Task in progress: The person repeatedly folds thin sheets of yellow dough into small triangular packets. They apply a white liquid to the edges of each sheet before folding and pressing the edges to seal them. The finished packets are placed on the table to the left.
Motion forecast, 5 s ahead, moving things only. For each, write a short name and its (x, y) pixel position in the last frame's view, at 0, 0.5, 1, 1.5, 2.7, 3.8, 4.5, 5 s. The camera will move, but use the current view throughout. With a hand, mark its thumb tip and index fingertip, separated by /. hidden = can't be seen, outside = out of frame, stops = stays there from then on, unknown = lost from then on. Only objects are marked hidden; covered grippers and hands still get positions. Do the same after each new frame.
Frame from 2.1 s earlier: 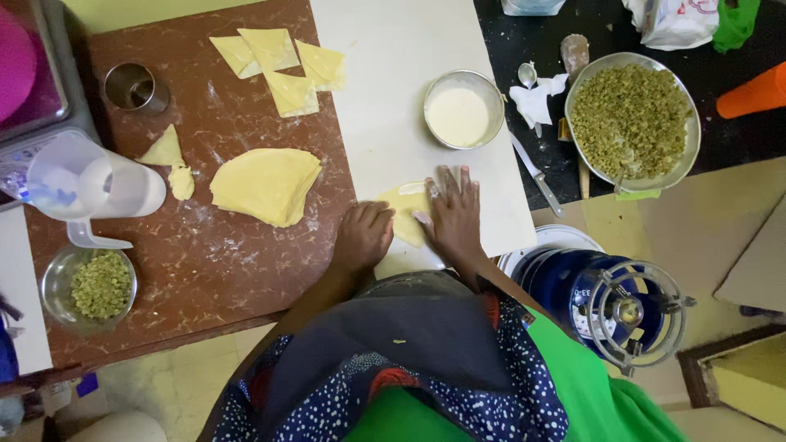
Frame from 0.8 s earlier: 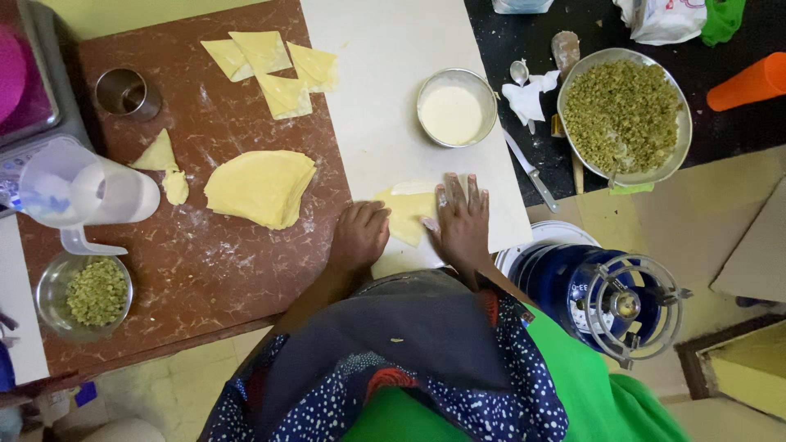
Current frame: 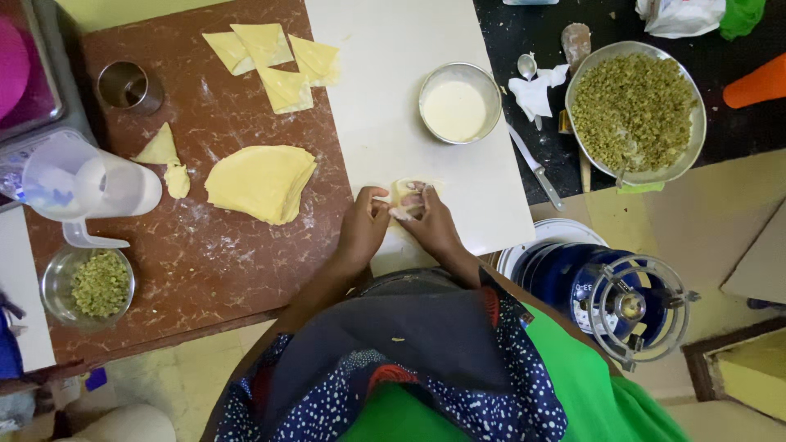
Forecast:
thin yellow dough sheet: (402, 203) (403, 206) (405, 207) (413, 209) (406, 214) (410, 222) (275, 106) (260, 104)
left hand: (384, 208)/(384, 196) (393, 195)/(392, 188) (397, 192)/(397, 187) (397, 193)/(396, 185) (394, 182)/(391, 185) (399, 193)/(400, 187) (245, 102)/(254, 91) (228, 182)/(219, 172)
right hand: (391, 213)/(410, 186) (408, 215)/(418, 192) (406, 216)/(418, 205) (437, 194)/(445, 183) (415, 212)/(419, 208) (441, 208)/(454, 223) (440, 208)/(458, 208) (444, 204)/(459, 203)

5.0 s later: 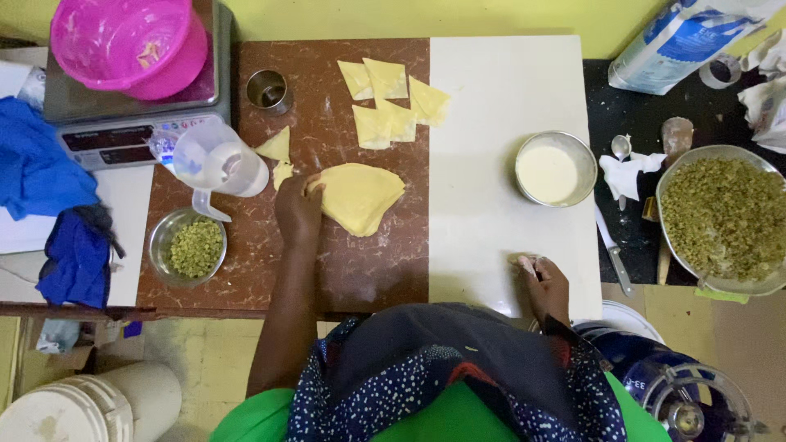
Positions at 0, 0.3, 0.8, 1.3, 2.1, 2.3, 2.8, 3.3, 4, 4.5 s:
thin yellow dough sheet: (359, 195) (361, 196) (486, 234) (479, 236) (472, 231) (477, 233) (484, 239) stops
left hand: (321, 185)/(316, 175) (322, 181)/(318, 180) (453, 217)/(461, 208) (456, 265)/(457, 253) (464, 264)/(464, 242) stops
right hand: (512, 255)/(525, 258) (517, 258)/(527, 260) (510, 257)/(519, 259) (527, 195)/(547, 182) (468, 250)/(475, 221) (470, 252)/(489, 222) (486, 252)/(507, 222) (521, 191)/(544, 188) (488, 253)/(509, 228) (484, 252)/(506, 225)

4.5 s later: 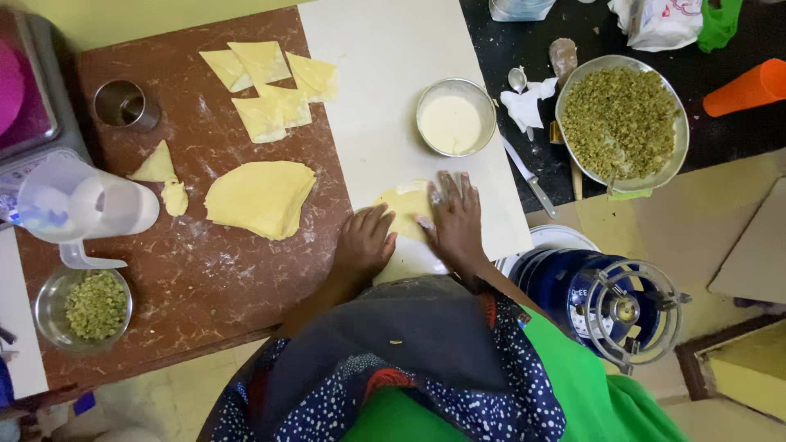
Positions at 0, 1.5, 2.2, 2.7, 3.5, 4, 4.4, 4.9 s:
left hand: (396, 233)/(392, 215) (395, 234)/(392, 215) (395, 233)/(392, 214) (395, 231)/(392, 213) (393, 231)/(392, 213) (379, 214)/(370, 207) (380, 207)/(373, 185) (389, 200)/(389, 193)
right hand: (412, 218)/(427, 186) (410, 223)/(419, 192) (459, 157)/(460, 150) (401, 235)/(404, 192) (457, 155)/(459, 139) (435, 198)/(444, 183) (415, 209)/(429, 192) (408, 213)/(415, 200)

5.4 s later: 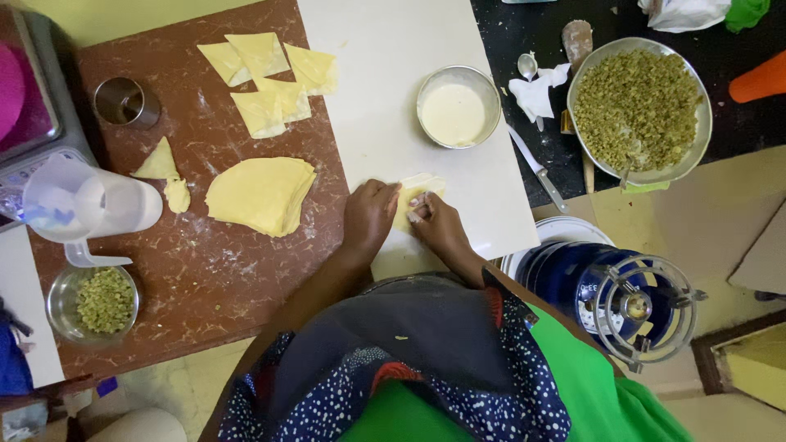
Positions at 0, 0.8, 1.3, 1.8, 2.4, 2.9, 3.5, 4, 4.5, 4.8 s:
thin yellow dough sheet: (409, 201) (413, 207) (406, 208) (405, 210) (411, 209) (411, 212) (393, 182) (238, 46) stops
left hand: (397, 194)/(398, 187) (396, 193)/(395, 182) (393, 186)/(391, 189) (397, 183)/(394, 185) (397, 183)/(396, 178) (402, 181)/(400, 177) (382, 172)/(392, 160) (219, 113)/(220, 110) (206, 195)/(208, 191) (220, 199)/(215, 199)
right hand: (412, 216)/(416, 207) (432, 199)/(443, 187) (419, 206)/(422, 202) (419, 213)/(422, 208) (417, 229)/(431, 232) (448, 215)/(457, 227) (447, 217)/(459, 230) (445, 209)/(451, 220) stops

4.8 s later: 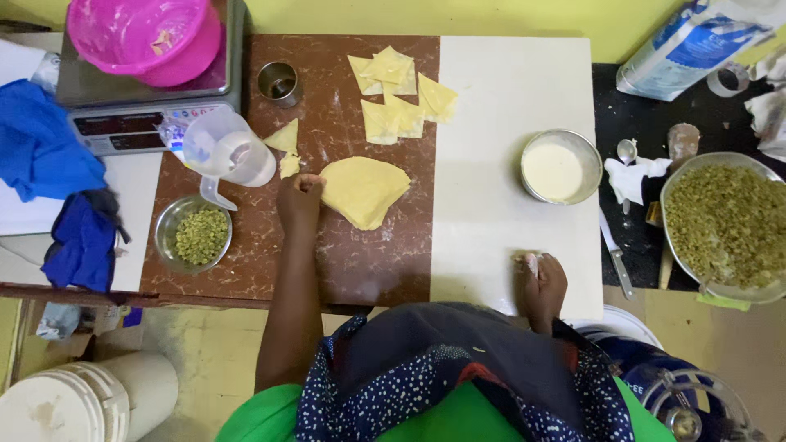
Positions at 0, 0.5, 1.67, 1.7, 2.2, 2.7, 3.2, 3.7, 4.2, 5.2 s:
thin yellow dough sheet: (362, 189) (365, 192) (360, 192) (360, 192) (362, 190) (363, 191) (367, 191) (368, 191) (481, 239) (485, 241)
left hand: (326, 184)/(321, 183) (329, 173)/(321, 164) (316, 181)/(310, 177) (316, 181)/(310, 177) (315, 174)/(312, 169) (319, 186)/(322, 167) (341, 198)/(347, 195) (334, 177)/(334, 173) (448, 225)/(454, 216) (462, 269)/(465, 246)
right hand: (528, 254)/(526, 272) (525, 256)/(523, 270) (522, 255)/(523, 275) (523, 254)/(523, 274) (525, 255)/(524, 272) (522, 255)/(523, 274) (522, 251)/(523, 274) (519, 256)/(523, 271) (524, 256)/(526, 273) (542, 190)/(570, 183)

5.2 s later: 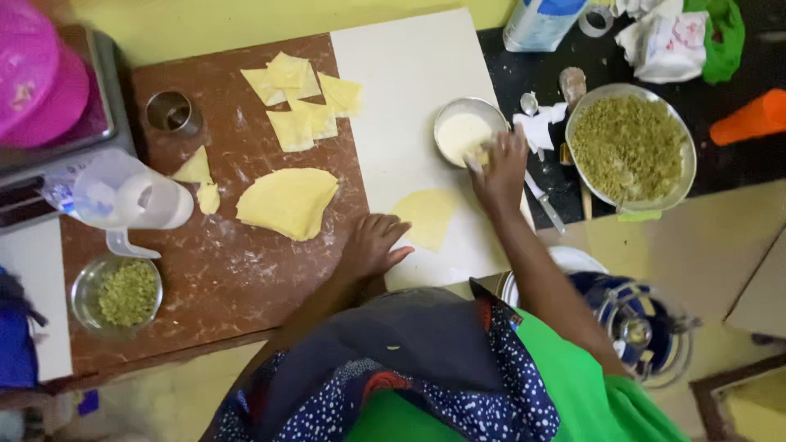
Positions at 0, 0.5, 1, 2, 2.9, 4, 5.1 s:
left hand: (412, 249)/(409, 226) (404, 231)/(402, 218) (401, 231)/(402, 219) (400, 231)/(402, 219) (401, 231)/(402, 220) (401, 230)/(402, 221) (408, 209)/(416, 203)
right hand: (464, 155)/(486, 142) (411, 226)/(416, 192) (415, 232)/(429, 192) (463, 160)/(486, 148) (421, 224)/(439, 192) (448, 220)/(467, 197) (421, 221)/(434, 205)

